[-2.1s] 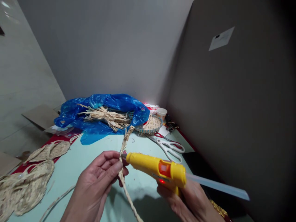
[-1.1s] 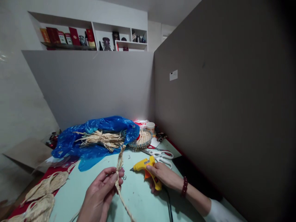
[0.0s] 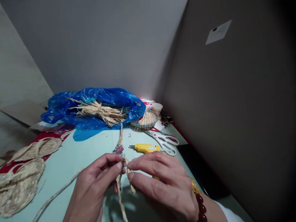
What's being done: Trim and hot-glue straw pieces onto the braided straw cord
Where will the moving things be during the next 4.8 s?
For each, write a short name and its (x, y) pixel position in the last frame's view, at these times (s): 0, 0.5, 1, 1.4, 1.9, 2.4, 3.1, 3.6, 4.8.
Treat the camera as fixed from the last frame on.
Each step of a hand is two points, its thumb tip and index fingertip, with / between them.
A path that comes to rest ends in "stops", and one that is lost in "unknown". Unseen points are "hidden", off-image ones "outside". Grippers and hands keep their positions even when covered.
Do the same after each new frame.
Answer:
braided straw cord: (120, 176) (121, 177) (120, 177) (116, 188) (127, 185) (131, 185) (136, 187) (134, 186) (140, 179)
left hand: (125, 160)/(122, 159) (124, 161)/(122, 158) (126, 159)/(124, 158) (127, 161)/(125, 158) (134, 166)/(131, 165) (137, 167)/(128, 154) (142, 173)/(136, 160) (141, 172)/(133, 157) (140, 172)/(138, 172)
right hand: (138, 186)/(127, 180) (132, 196)/(121, 190) (129, 197)/(120, 193) (130, 198)/(118, 193) (133, 165)/(131, 161) (137, 166)/(135, 166) (143, 173)/(143, 169) (142, 174)/(138, 170) (146, 163)/(148, 167)

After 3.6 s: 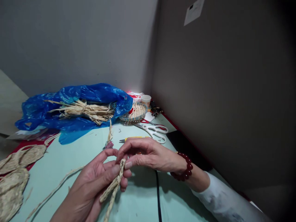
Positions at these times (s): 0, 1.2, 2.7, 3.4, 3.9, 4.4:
braided straw cord: (118, 178) (122, 171) (117, 161) (116, 159) (103, 154) (110, 161)
left hand: (125, 163)/(120, 151) (123, 164)/(123, 164) unknown
right hand: (124, 165)/(120, 162) (127, 154)/(129, 158) (125, 157)/(122, 154) (140, 125)/(144, 136) (117, 130)/(116, 139) (116, 140)/(122, 149)

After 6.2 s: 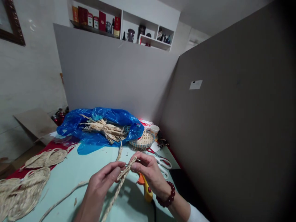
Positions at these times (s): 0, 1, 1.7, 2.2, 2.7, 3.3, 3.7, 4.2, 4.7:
left hand: (120, 166)/(126, 166) (128, 173)/(125, 175) (116, 179)/(124, 175) (124, 176)/(122, 169) (122, 173)/(116, 167) (128, 171)/(118, 168) (129, 175)/(128, 174) (126, 178)/(127, 178) (129, 176)/(126, 190)
right hand: (129, 165)/(131, 167) (129, 167)/(127, 163) (133, 161)/(131, 165) (127, 168)/(126, 172) (127, 174)/(127, 159) (129, 172)/(124, 170) (130, 164)/(130, 168) (129, 165)/(130, 168) (129, 175)/(122, 163)

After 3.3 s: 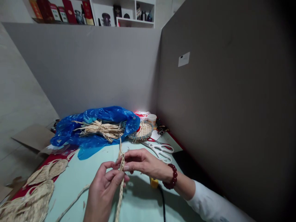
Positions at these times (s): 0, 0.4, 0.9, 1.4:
braided straw cord: (122, 171) (124, 166) stops
left hand: (125, 167)/(116, 166) (128, 170)/(128, 169) (126, 174)/(128, 173) (128, 172)/(127, 185)
right hand: (123, 169)/(120, 167) (124, 160)/(127, 164) (124, 162)/(127, 164) (125, 171)/(118, 161)

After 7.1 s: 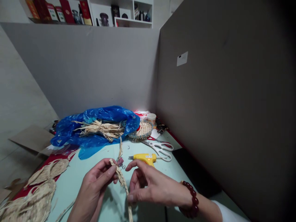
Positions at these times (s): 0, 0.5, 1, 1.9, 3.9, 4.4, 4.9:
braided straw cord: (121, 178) (121, 177) (122, 176) (126, 181) (113, 175) stops
left hand: (120, 164)/(117, 164) (121, 165)/(117, 165) (122, 169)/(119, 164) (125, 173)/(123, 166) (115, 166)/(111, 166) stops
right hand: (125, 210)/(126, 176) (136, 200)/(130, 188) (139, 170)/(135, 173) (149, 171)/(157, 171) unknown

